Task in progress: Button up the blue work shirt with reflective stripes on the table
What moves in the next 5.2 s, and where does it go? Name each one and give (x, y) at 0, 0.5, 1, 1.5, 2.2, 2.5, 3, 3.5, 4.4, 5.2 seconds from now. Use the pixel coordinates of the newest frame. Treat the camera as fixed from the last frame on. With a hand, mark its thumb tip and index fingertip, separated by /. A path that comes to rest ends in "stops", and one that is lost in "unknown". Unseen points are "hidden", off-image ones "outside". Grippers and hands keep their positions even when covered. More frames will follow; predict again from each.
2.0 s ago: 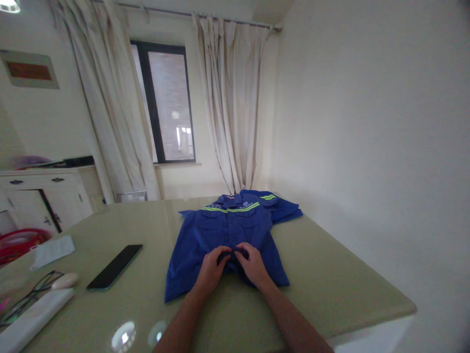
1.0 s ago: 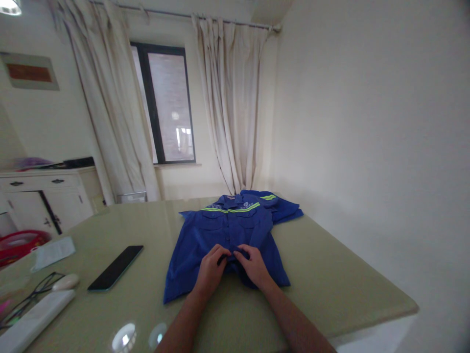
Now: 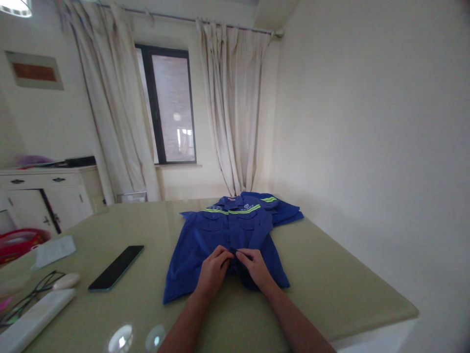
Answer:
left hand: (227, 259)/(236, 259) (230, 259)/(234, 261) (224, 262)/(233, 249) (227, 264)/(235, 255) (227, 261)/(233, 258) (224, 259)/(228, 256) (228, 255)/(229, 258) (229, 257)/(228, 260) (230, 261)/(230, 258) (230, 263)/(233, 263)
right hand: (236, 251)/(232, 253) (235, 254)/(233, 256) (234, 258)/(234, 257) (234, 256)/(236, 259) (234, 254)/(234, 257) (231, 260)/(232, 253) (231, 257)/(231, 254) (234, 256)/(236, 259) (234, 262)/(228, 262) (235, 264)/(228, 262)

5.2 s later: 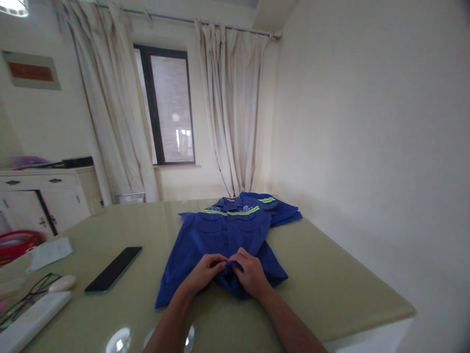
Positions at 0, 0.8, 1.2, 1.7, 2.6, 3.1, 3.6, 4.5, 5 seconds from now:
left hand: (228, 264)/(231, 264) (220, 260)/(224, 257) (221, 277)/(229, 258) (224, 258)/(227, 252) (224, 262)/(228, 261) (226, 261)/(229, 261) (225, 255)/(225, 257) (227, 259)/(231, 261) (225, 260)/(231, 252)
right hand: (233, 264)/(226, 263) (243, 250)/(236, 247) (232, 269)/(227, 268) (224, 250)/(231, 258) (228, 256)/(231, 261) (236, 260)/(232, 250) (236, 251)/(235, 245) (234, 258)/(229, 249) (236, 251)/(228, 249)

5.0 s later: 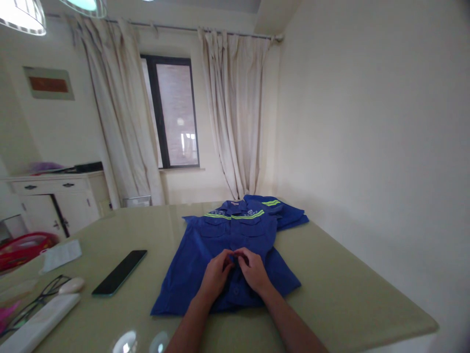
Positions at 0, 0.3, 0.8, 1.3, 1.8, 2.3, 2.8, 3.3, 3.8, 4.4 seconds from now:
blue work shirt with reflective stripes: (231, 242) (230, 243) (230, 243) (231, 243) (231, 243) (231, 243) (231, 243) (230, 243) (232, 243) (229, 258)
left hand: (230, 265)/(236, 256) (231, 264)/(239, 260) (228, 259)/(233, 259) (232, 260)/(234, 257) (229, 263)/(235, 255) (228, 262)/(235, 258) (233, 259)/(231, 254) (235, 263)/(238, 265) (229, 270)/(233, 255) (223, 260)/(224, 263)
right hand: (240, 256)/(233, 253) (240, 257)/(233, 253) (238, 260)/(234, 259) (238, 260)/(235, 262) (239, 258)/(236, 260) (238, 259)/(234, 260) (237, 259)/(232, 260) (239, 257)/(236, 265) (237, 254)/(237, 257) (239, 261)/(237, 258)

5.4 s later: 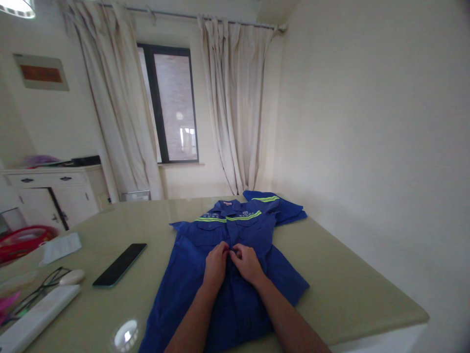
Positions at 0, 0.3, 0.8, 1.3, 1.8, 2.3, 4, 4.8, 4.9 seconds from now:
blue work shirt with reflective stripes: (228, 255) (229, 255) (229, 254) (229, 255) (228, 255) (228, 255) (223, 271) (227, 278) (227, 277)
left hand: (225, 252)/(231, 252) (226, 251)/(232, 251) (226, 252)/(231, 251) (228, 249)/(233, 250) (230, 247)/(230, 249) (231, 248)/(231, 249) (217, 261)/(220, 261) (230, 253)/(229, 254) (229, 254)/(229, 256)

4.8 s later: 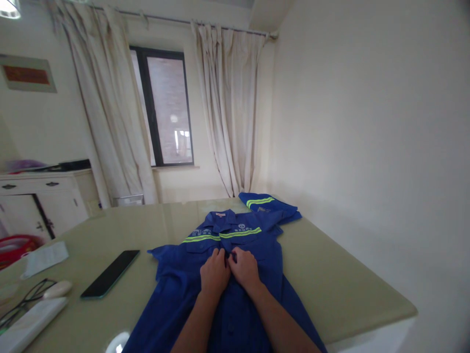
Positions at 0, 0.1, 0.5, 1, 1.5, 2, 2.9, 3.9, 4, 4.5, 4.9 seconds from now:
blue work shirt with reflective stripes: (223, 281) (224, 281) (223, 280) (223, 279) (224, 280) (224, 279) (222, 281) (223, 290) (223, 290) (224, 291) (224, 294)

